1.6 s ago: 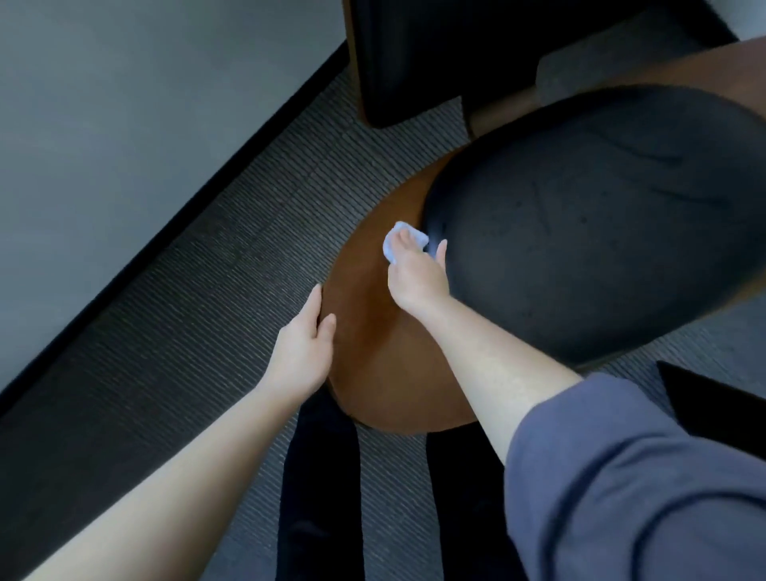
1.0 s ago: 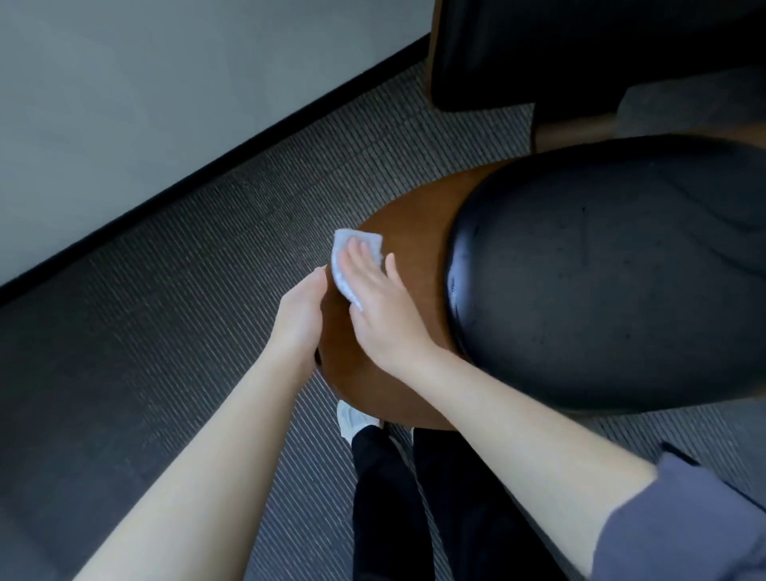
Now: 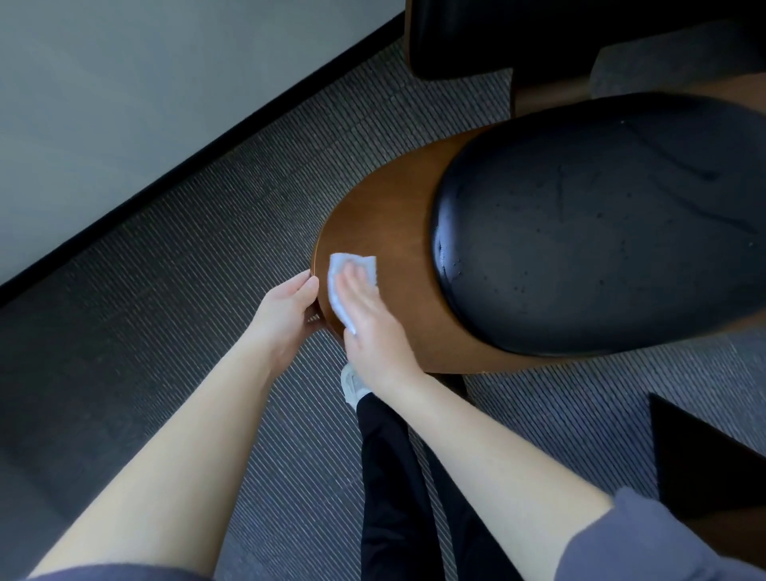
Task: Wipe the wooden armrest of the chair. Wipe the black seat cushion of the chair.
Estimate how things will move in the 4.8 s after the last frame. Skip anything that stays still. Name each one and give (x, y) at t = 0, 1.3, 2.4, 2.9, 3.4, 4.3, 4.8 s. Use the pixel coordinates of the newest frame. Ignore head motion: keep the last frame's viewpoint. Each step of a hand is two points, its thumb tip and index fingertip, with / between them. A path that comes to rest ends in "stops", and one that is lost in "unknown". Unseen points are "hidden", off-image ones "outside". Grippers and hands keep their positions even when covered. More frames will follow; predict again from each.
small light blue cloth: (351, 281) (474, 307) (504, 125) (471, 144) (503, 167) (463, 144) (454, 204)
left hand: (319, 279)/(343, 279) (381, 322)/(345, 260) (416, 192)/(441, 149) (424, 189)/(420, 153) (469, 170)/(460, 155) (427, 206)/(409, 164) unknown
right hand: (361, 319)/(342, 268) (452, 309)/(467, 331) (523, 135)/(496, 125) (478, 161)/(458, 152) (517, 157)/(485, 152) (481, 152)/(461, 147) unknown

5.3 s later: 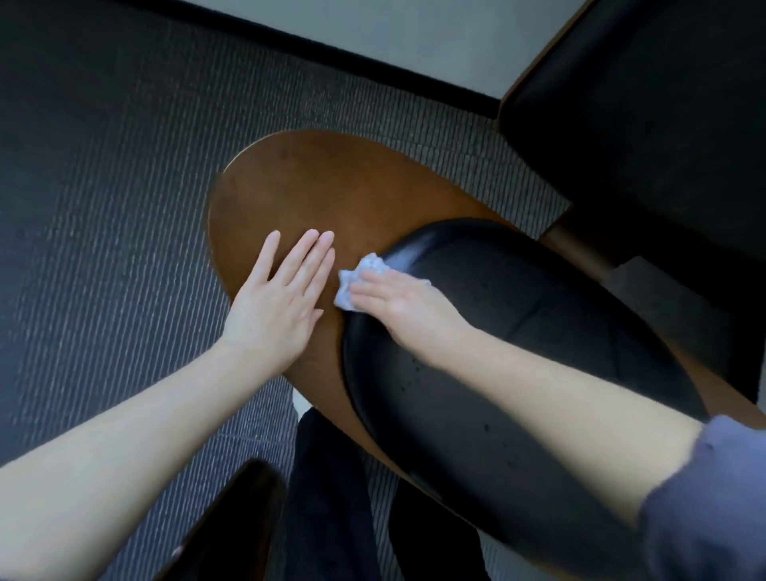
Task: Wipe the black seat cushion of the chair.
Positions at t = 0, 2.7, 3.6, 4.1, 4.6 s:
small light blue cloth: (365, 283) (427, 284) (494, 281) (497, 238) (446, 232)
left hand: (328, 299)/(330, 239) (352, 352)/(355, 269) (463, 283)/(452, 282) (360, 303)/(395, 242) (355, 335)/(394, 244)
right hand: (377, 307)/(346, 299) (438, 286)/(413, 265) (520, 278)/(497, 270) (512, 236)/(505, 235) (458, 254)/(433, 232)

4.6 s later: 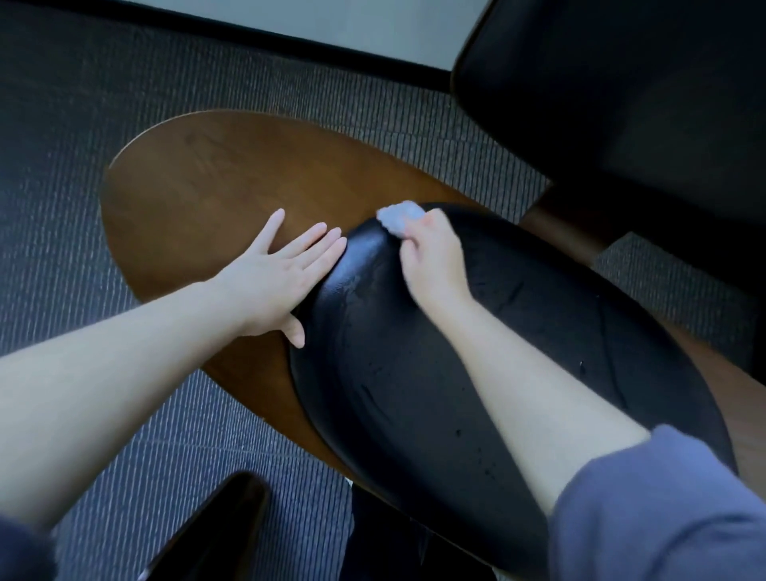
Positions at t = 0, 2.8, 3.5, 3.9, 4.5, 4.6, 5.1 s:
small light blue cloth: (401, 219) (409, 451) (529, 273) (583, 253) (496, 227) (473, 226) (499, 236)
left hand: (304, 338)/(340, 235) (324, 432)/(285, 349) (396, 304)/(397, 227) (433, 211)/(449, 183) (436, 212)/(438, 189) (433, 210)/(432, 184) (405, 216)/(405, 194)
right hand: (416, 242)/(388, 219) (423, 458)/(414, 455) (567, 291)/(528, 261) (608, 259)/(584, 247) (496, 240)/(483, 217) (466, 250)/(453, 225) (499, 249)/(501, 237)

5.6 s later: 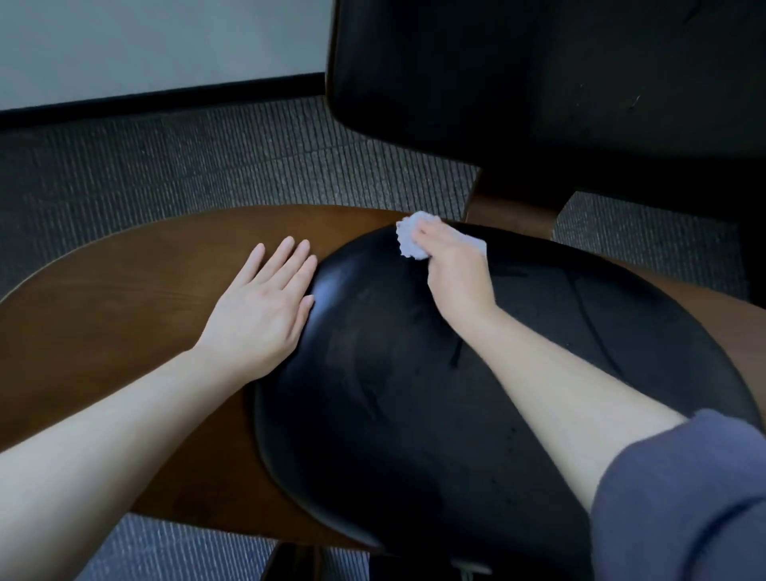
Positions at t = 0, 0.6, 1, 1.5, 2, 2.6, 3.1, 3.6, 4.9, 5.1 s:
small light blue cloth: (429, 237) (388, 293) (373, 294) (351, 391) (347, 411) (344, 412) (377, 482) (381, 513) (518, 273) (484, 230)
left hand: (312, 293)/(308, 257) (309, 345)/(295, 278) (312, 350)/(295, 278) (298, 416)/(281, 294) (295, 440)/(279, 338) (330, 501)/(286, 401) (324, 502)/(268, 444) (302, 510)/(271, 446) (408, 297)/(408, 225) (438, 280)/(428, 211)
right hand: (429, 252)/(399, 227) (394, 330)/(369, 300) (376, 295)/(369, 293) (357, 406)/(349, 407) (358, 410)/(348, 424) (365, 404)/(354, 417) (391, 484)/(377, 497) (397, 525)/(389, 541) (535, 273)/(522, 262) (498, 225)/(495, 217)

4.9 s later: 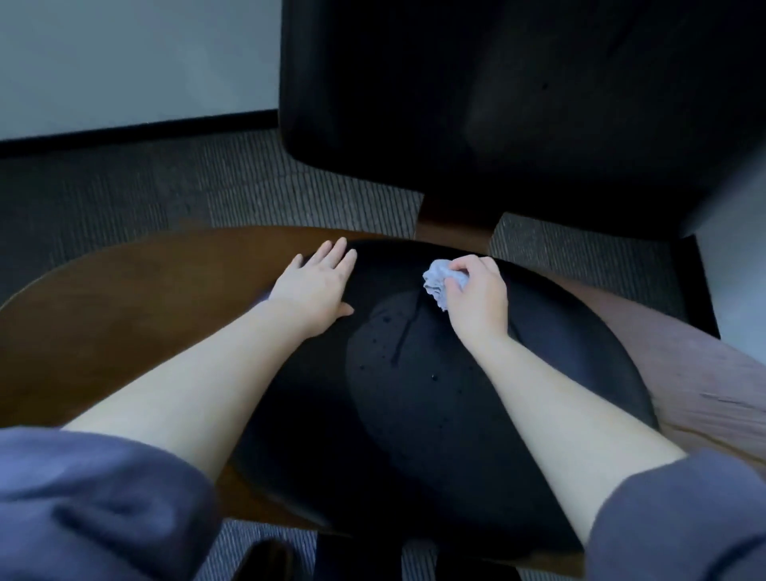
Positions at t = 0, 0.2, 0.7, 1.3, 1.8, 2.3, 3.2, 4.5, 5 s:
small light blue cloth: (445, 281) (421, 245) (495, 257) (507, 266) (536, 271) (383, 238) (375, 264) (413, 296) (442, 304)
left hand: (351, 303)/(352, 242) (382, 289)/(374, 230) (385, 288)/(376, 229) (385, 289)/(376, 231) (387, 288)/(377, 229) (390, 281)/(358, 219) (305, 353)/(317, 257) (296, 348)/(313, 255) (300, 348)/(314, 255)
right hand: (459, 281)/(448, 273) (433, 242)/(432, 234) (497, 262)/(493, 250) (507, 274)/(509, 257) (547, 279)/(546, 269) (392, 236)/(386, 230) (392, 271)/(373, 259) (431, 299)/(412, 289) (456, 311)/(442, 295)

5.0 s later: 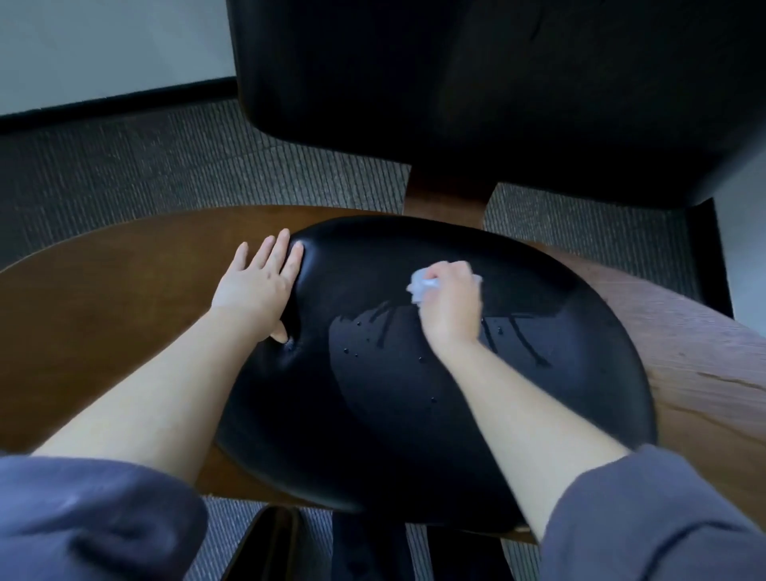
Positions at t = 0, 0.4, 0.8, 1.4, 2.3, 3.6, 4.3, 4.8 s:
small light blue cloth: (430, 285) (362, 283) (330, 330) (338, 351) (510, 508) (301, 482) (232, 387) (238, 338)
left hand: (283, 335)/(293, 238) (286, 332)/(293, 250) (275, 406)/(272, 313) (269, 404)/(272, 335) (287, 453)/(291, 391) (207, 424)/(188, 357) (175, 396)/(170, 351) (190, 401)/(196, 337)
right hand: (444, 292)/(430, 275) (381, 287)/(359, 281) (342, 320)/(323, 319) (360, 367)/(340, 365) (517, 528)/(496, 520) (290, 499)/(268, 505) (242, 394)/(226, 383) (251, 344)/(234, 337)

